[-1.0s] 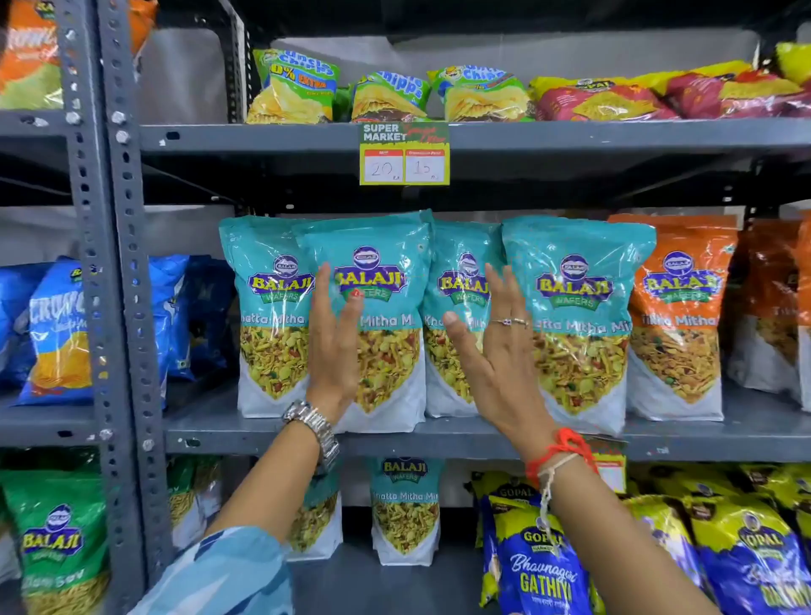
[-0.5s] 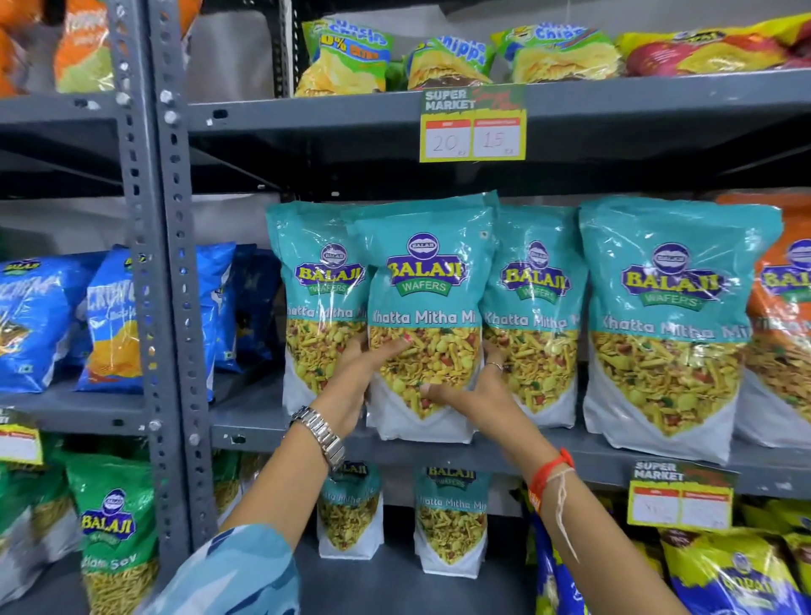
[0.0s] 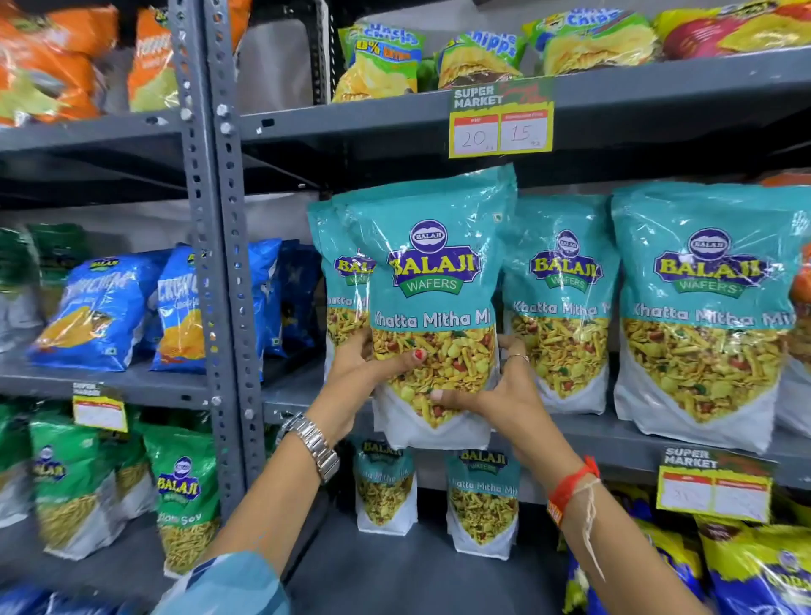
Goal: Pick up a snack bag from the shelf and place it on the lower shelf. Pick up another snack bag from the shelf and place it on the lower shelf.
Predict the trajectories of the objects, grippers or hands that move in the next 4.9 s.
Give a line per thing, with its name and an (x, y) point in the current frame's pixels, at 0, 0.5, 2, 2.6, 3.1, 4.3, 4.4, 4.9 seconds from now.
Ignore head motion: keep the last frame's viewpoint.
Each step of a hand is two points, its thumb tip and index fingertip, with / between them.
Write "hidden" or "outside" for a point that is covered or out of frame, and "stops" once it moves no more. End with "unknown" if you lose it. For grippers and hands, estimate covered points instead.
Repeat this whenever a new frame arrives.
teal Balaji snack bag: (431, 311) (363, 470) (356, 520) stops
teal Balaji snack bag: (703, 317) (703, 317) (703, 317) (702, 305) (712, 309) (491, 542) stops
left hand: (427, 362)/(402, 327) (347, 537)/(324, 478) (453, 475)/(441, 439) (720, 366)/(621, 338) (703, 373)/(626, 343) (498, 600)/(446, 538) (492, 599)/(445, 544) (476, 613)/(454, 552)
right hand: (432, 395)/(483, 339) (339, 589)/(396, 493) (516, 492)/(526, 462) (700, 374)/(782, 347) (697, 398)/(750, 356) outside/(515, 572) outside/(512, 575) outside/(514, 576)

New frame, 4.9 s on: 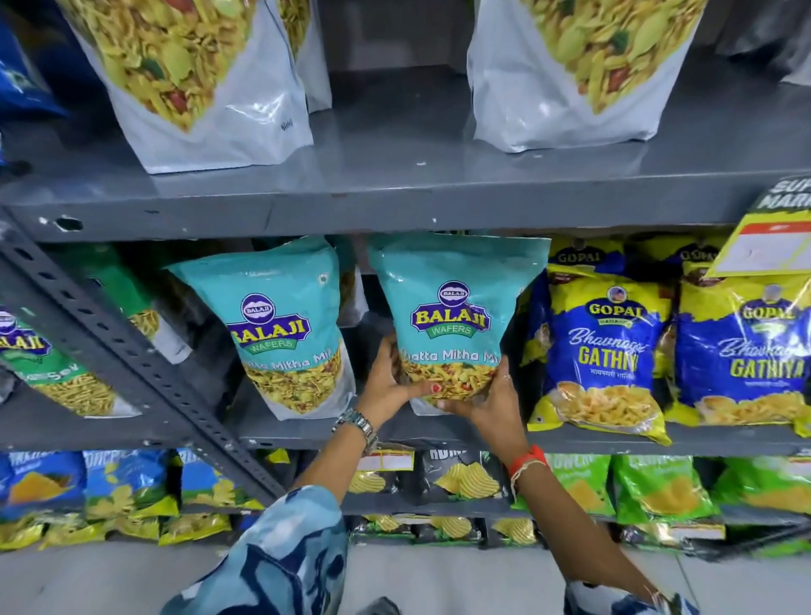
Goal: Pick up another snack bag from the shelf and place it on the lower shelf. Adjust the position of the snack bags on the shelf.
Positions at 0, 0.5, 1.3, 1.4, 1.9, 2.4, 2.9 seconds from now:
teal Balaji snack bag: (452, 332) (493, 318) stops
teal Balaji snack bag: (583, 53) (583, 53) (583, 53) outside outside outside outside
left hand: (437, 392)/(410, 342) (407, 327)/(430, 322) outside outside outside outside outside
right hand: (436, 405)/(476, 354) (544, 341)/(545, 323) outside outside outside outside outside

